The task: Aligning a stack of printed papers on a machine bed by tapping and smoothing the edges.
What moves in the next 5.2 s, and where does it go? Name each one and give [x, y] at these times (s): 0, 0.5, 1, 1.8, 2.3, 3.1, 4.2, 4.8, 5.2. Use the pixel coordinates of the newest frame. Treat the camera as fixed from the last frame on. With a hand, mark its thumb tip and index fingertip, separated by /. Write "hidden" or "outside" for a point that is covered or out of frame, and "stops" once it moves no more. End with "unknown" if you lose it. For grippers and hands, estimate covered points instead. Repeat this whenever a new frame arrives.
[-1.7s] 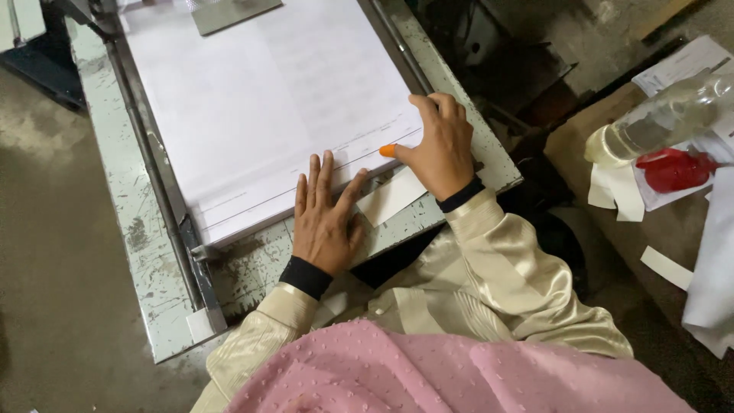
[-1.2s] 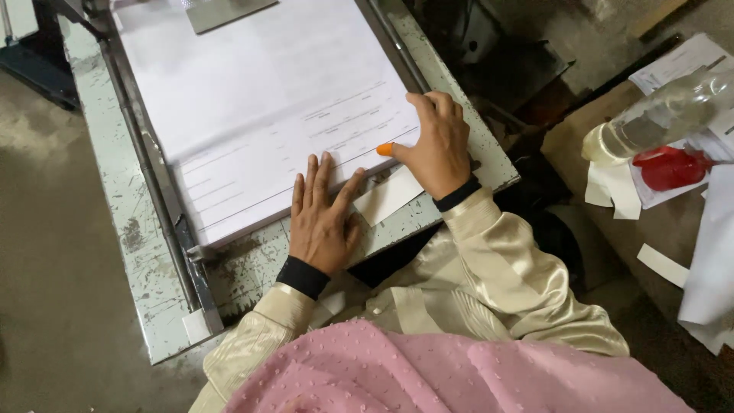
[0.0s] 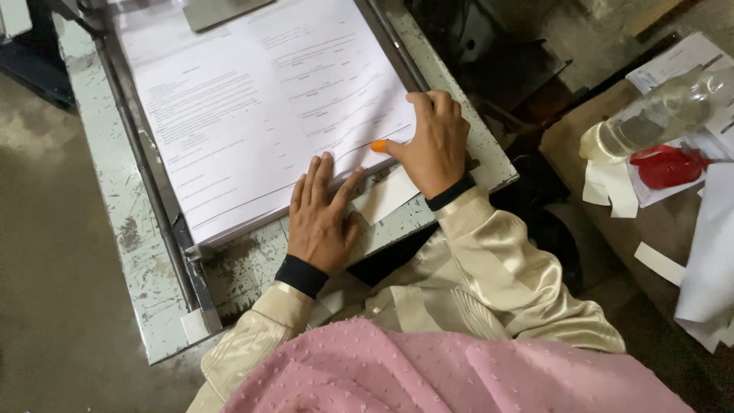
stack of printed white paper sheets: [266, 108] [265, 107] [267, 107] [266, 107] [267, 109] [267, 108] [263, 89] [250, 96] [248, 97]
left hand: [353, 219]/[360, 167] [354, 219]/[358, 168] [353, 219]/[356, 170] [352, 220]/[360, 169] [353, 220]/[360, 168] [352, 220]/[358, 169] [348, 215]/[353, 168] [340, 218]/[345, 168] [341, 216]/[345, 168]
right hand: [387, 147]/[410, 101] [391, 148]/[409, 100] [388, 148]/[410, 101] [391, 146]/[408, 100] [390, 147]/[410, 102] [386, 150]/[408, 100] [390, 152]/[404, 101] [376, 147]/[396, 98] [385, 150]/[393, 102]

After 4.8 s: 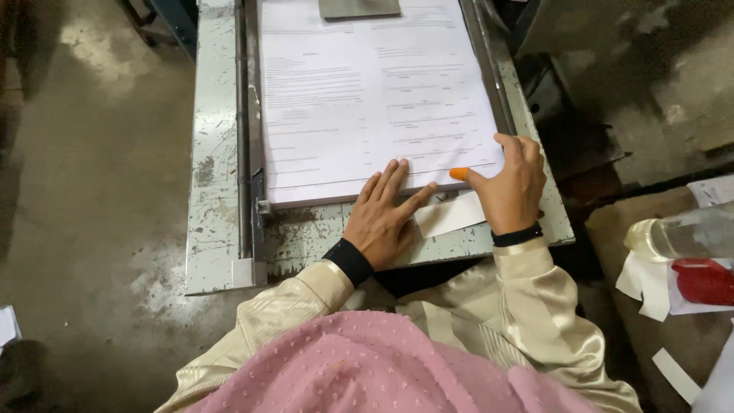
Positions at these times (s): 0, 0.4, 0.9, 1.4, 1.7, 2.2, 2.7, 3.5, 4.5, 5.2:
left hand: [407, 225]/[434, 183] [410, 224]/[433, 183] [411, 224]/[435, 183] [410, 223]/[435, 183] [411, 224]/[435, 181] [410, 225]/[435, 181] [410, 227]/[420, 178] [410, 229]/[432, 181] stops

